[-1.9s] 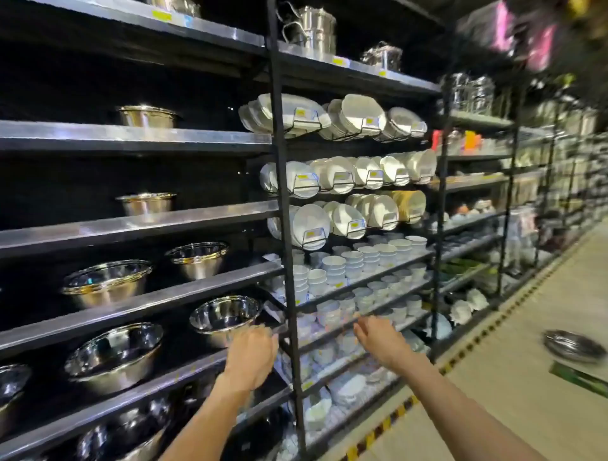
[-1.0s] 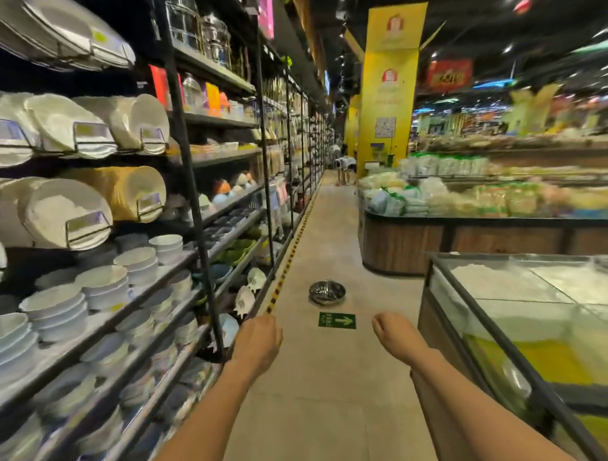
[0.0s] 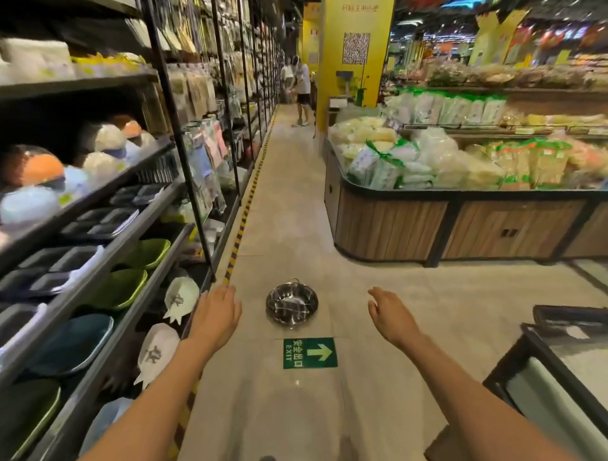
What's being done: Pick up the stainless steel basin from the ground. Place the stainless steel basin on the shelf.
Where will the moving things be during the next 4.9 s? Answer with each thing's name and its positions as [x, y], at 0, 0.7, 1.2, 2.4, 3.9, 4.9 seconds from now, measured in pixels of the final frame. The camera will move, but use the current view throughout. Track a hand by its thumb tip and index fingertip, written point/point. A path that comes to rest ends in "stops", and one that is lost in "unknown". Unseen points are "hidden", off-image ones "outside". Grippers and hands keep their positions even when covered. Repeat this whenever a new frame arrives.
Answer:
divided stainless steel basin with two handles: [292, 303] [292, 303] [292, 303] [290, 299] [249, 231] hidden
left hand: [238, 299]/[235, 286] [263, 223]/[261, 218] [266, 281]/[263, 274] [266, 299]/[267, 292] [216, 255]/[194, 243] unknown
right hand: [371, 301]/[370, 290] [323, 226]/[324, 224] [314, 281]/[316, 279] [316, 299]/[313, 292] [279, 212]/[269, 202] unknown

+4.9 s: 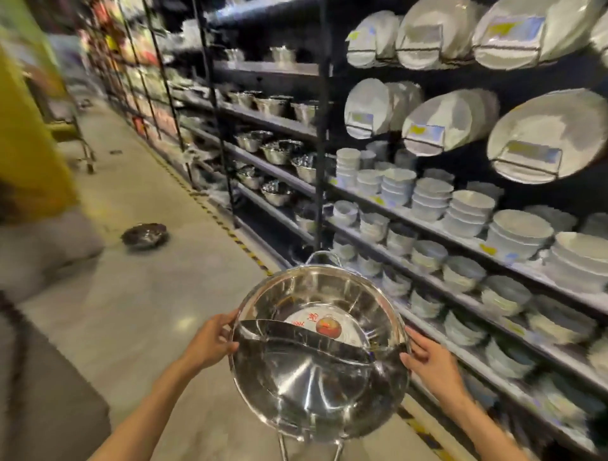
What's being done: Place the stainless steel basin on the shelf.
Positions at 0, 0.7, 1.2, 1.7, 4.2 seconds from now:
divided stainless steel basin with two handles: [320, 352] [164, 216] [115, 176] [130, 151] [260, 223]
left hand: [232, 349]/[248, 309] [118, 247]/[117, 229] [89, 200]/[92, 193] [122, 174]/[130, 168] [266, 226]/[271, 224]
right hand: [400, 361]/[404, 329] [230, 230]/[230, 216] [184, 203]/[189, 193] [190, 190]/[198, 183] [286, 244]/[293, 242]

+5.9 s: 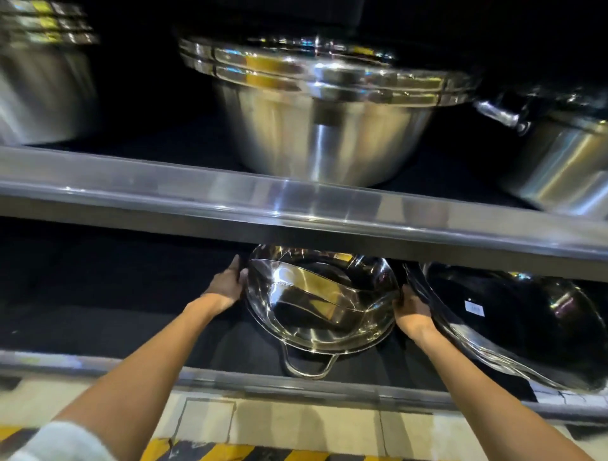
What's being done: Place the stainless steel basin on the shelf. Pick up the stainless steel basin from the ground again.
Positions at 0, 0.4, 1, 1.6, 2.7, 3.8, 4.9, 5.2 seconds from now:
divided stainless steel basin with two handles: [321, 298] [297, 295] stops
left hand: [245, 269]/[236, 253] outside unknown
right hand: [394, 299]/[399, 292] [261, 300]/[268, 298] unknown

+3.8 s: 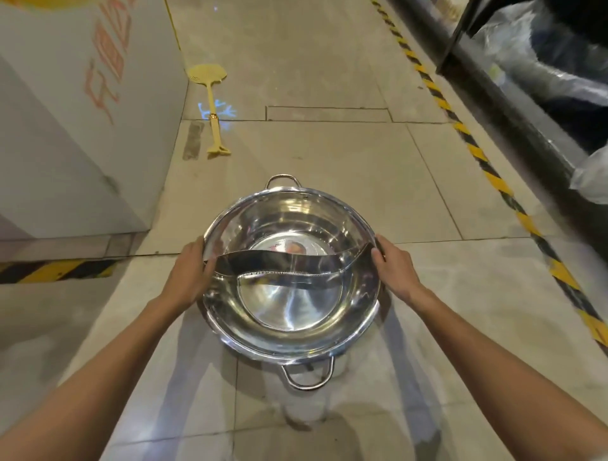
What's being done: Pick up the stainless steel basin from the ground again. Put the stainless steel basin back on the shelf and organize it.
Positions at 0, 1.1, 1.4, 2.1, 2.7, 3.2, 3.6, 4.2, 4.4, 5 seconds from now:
divided stainless steel basin with two handles: [290, 274] outside hidden hidden hidden hidden outside outside outside outside
left hand: [214, 254]/[209, 248] outside unknown
right hand: [375, 248]/[365, 237] outside unknown

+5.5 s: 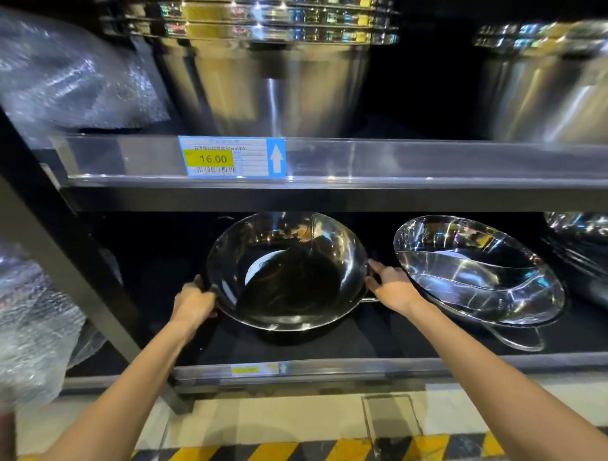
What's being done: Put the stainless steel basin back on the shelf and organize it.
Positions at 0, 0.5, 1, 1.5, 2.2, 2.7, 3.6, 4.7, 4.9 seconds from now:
divided stainless steel basin with two handles: [478, 271] [478, 271] [478, 271] [478, 271] [478, 271] [478, 271] [491, 274] [474, 275] [468, 274]
divided stainless steel basin with two handles: [287, 271] [287, 273] [282, 274] [280, 273] [272, 276] [262, 281] stops
left hand: [216, 287]/[211, 280] [215, 290]/[199, 268] [222, 305]/[189, 281] [219, 306]/[190, 280] [214, 309]/[184, 282] [203, 302]/[175, 280] [414, 237]/[397, 226] [408, 265]/[388, 252] [411, 271]/[386, 255]
right hand: [367, 279]/[369, 259] [356, 305]/[372, 282] [354, 295]/[360, 283] [357, 295]/[362, 289] [352, 289]/[359, 277] [394, 285]/[398, 268] [533, 347]/[513, 362] [567, 324]/[582, 309] [557, 322]/[580, 300]

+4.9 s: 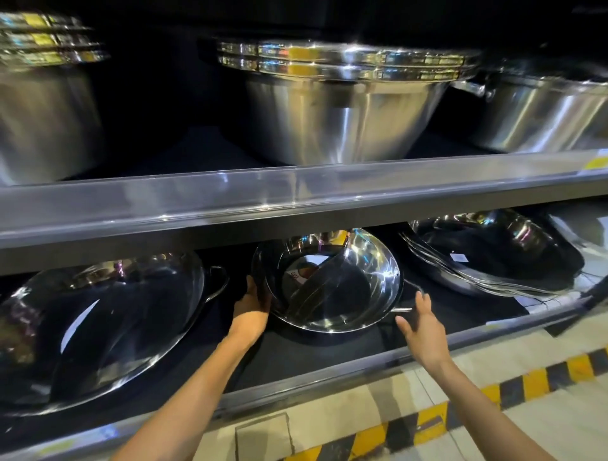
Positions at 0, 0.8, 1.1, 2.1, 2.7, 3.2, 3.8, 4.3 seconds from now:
left hand: [267, 288]/[247, 273] [268, 306]/[265, 310] [265, 285]/[247, 265] [263, 304]/[252, 281] [260, 311]/[249, 283] [260, 311]/[251, 288] [264, 304]/[252, 279] [266, 305]/[257, 281]
right hand: [400, 317]/[419, 292] [409, 286]/[424, 271] [407, 284]/[420, 271] [403, 273]/[411, 255] [404, 284]/[399, 265] [404, 279]/[397, 262] [400, 270]/[395, 253] [399, 269]/[393, 253]

